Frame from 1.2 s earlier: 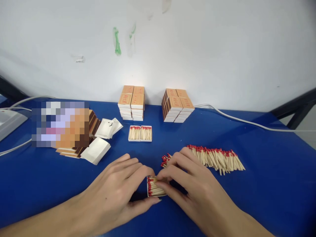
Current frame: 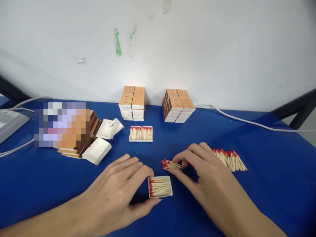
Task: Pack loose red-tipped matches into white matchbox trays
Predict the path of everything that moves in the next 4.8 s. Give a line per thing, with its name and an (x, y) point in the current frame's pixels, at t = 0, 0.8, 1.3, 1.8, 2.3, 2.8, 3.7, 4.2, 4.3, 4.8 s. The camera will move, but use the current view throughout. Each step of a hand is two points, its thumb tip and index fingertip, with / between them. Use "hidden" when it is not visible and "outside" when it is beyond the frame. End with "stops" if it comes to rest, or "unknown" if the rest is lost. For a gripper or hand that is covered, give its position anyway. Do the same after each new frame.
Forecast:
small bunch of red-tipped matches: (172, 165) (174, 160) (174, 162) (170, 166) (158, 186) (158, 185) hidden hidden hidden hidden
small bunch of red-tipped matches: hidden hidden hidden hidden hidden hidden (173, 163) (173, 166) (173, 166) (164, 180)
right hand: (171, 164)/(176, 169) (175, 159)/(177, 165) (177, 158)/(179, 168) (175, 162)/(176, 170) (163, 180)/(167, 191) (164, 178)/(166, 189) (172, 163)/(175, 159) (172, 164)/(177, 169) (171, 164)/(177, 169) (166, 176)/(169, 182)

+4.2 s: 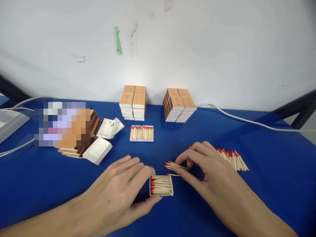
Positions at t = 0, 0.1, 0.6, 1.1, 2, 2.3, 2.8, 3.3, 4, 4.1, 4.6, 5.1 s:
small bunch of red-tipped matches: (174, 166) (174, 166) (165, 180) (154, 193) (159, 187) (160, 187) (161, 189) (162, 188) hidden hidden hidden hidden
left hand: (156, 190)/(154, 183) (157, 192)/(153, 183) (156, 193)/(154, 185) (154, 190)/(152, 187) (154, 189)/(146, 198) (158, 190)/(150, 196) (159, 194)/(152, 193) (157, 195)/(160, 183) (157, 194)/(160, 181) (156, 192)/(159, 180) (157, 196)/(158, 184) (157, 188)/(157, 181)
right hand: (173, 164)/(178, 169) (172, 164)/(178, 169) (167, 176)/(170, 182) (156, 191)/(161, 194) (168, 179)/(170, 189) (166, 180)/(170, 189) (165, 182)/(167, 191) (168, 182)/(170, 189) (169, 175)/(172, 185) (172, 168)/(174, 174) (176, 167)/(180, 176) (179, 165)/(176, 171)

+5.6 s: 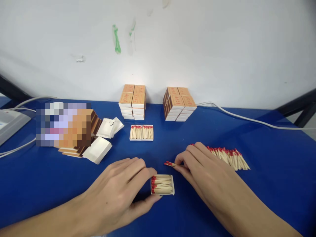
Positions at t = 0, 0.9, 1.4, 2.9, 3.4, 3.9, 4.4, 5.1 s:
small bunch of red-tipped matches: (171, 165) (160, 186) (159, 186) hidden hidden hidden hidden hidden
left hand: (156, 189)/(157, 179) (156, 189)/(157, 177) (156, 191)/(153, 184) (153, 195)/(157, 191) (155, 197)/(154, 180) (153, 192)/(150, 183) stops
right hand: (182, 164)/(178, 173) (166, 182)/(169, 194) (169, 181)/(172, 193) (179, 164)/(178, 167) (169, 179)/(168, 188) (164, 184)/(165, 195) (168, 182)/(169, 194) (164, 193)/(168, 187)

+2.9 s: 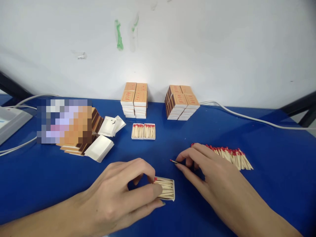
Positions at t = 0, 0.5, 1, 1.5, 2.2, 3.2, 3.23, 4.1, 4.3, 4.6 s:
white matchbox tray with matches: (165, 188) (163, 186) (160, 186) (162, 186) (163, 186) (163, 173) (163, 174) (161, 132) stops
left hand: (155, 193)/(160, 189) (157, 195)/(157, 178) (155, 190)/(153, 181) (155, 190)/(153, 182) (154, 191)/(153, 182) (147, 174)/(158, 164) (147, 174)/(158, 164) (142, 167)/(147, 168) (141, 169)/(148, 170) (142, 168)/(148, 171)
right hand: (181, 162)/(180, 165) (172, 177)/(171, 186) (166, 182)/(168, 193) (171, 180)/(172, 192) (166, 191)/(171, 185) (163, 189)/(162, 157) (163, 189)/(162, 159) (160, 137)/(160, 126) stops

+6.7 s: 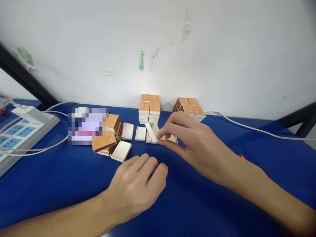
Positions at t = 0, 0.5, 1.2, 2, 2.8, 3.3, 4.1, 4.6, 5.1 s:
empty white tray with black mark: (153, 132) (187, 167) (180, 171) (181, 174) stops
left hand: (162, 168)/(161, 173) (153, 155)/(149, 145) (154, 155)/(145, 136) (163, 164)/(162, 141) (162, 165)/(160, 145) (162, 164)/(160, 146) (162, 164)/(162, 148) (159, 163)/(161, 153) (160, 164)/(163, 156)
right hand: (161, 139)/(161, 142) (212, 175)/(195, 180) (201, 176)/(189, 180) (182, 151)/(176, 143) (177, 154)/(172, 143) (172, 159)/(170, 140) (179, 159)/(173, 143) (179, 162)/(173, 140) (183, 160)/(177, 138)

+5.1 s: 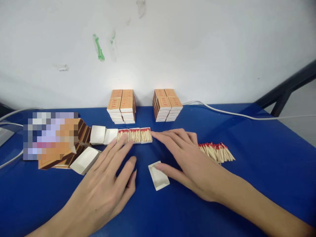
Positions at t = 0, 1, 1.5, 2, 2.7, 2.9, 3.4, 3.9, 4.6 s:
bunch of loose red-tipped matches: hidden (193, 150) (187, 153) (179, 158) (177, 155) (173, 156) stops
left hand: (133, 170)/(137, 160) (140, 195)/(166, 183) (141, 195)/(167, 181) (141, 195)/(166, 182) (138, 196)/(165, 185) stops
right hand: (155, 163)/(151, 137) (182, 160)/(182, 146) (173, 161)/(176, 151) (168, 153)/(176, 161) (173, 149)/(181, 157) (169, 152)/(177, 160) (167, 154)/(174, 160) (168, 151)/(175, 159) (170, 151)/(176, 158)

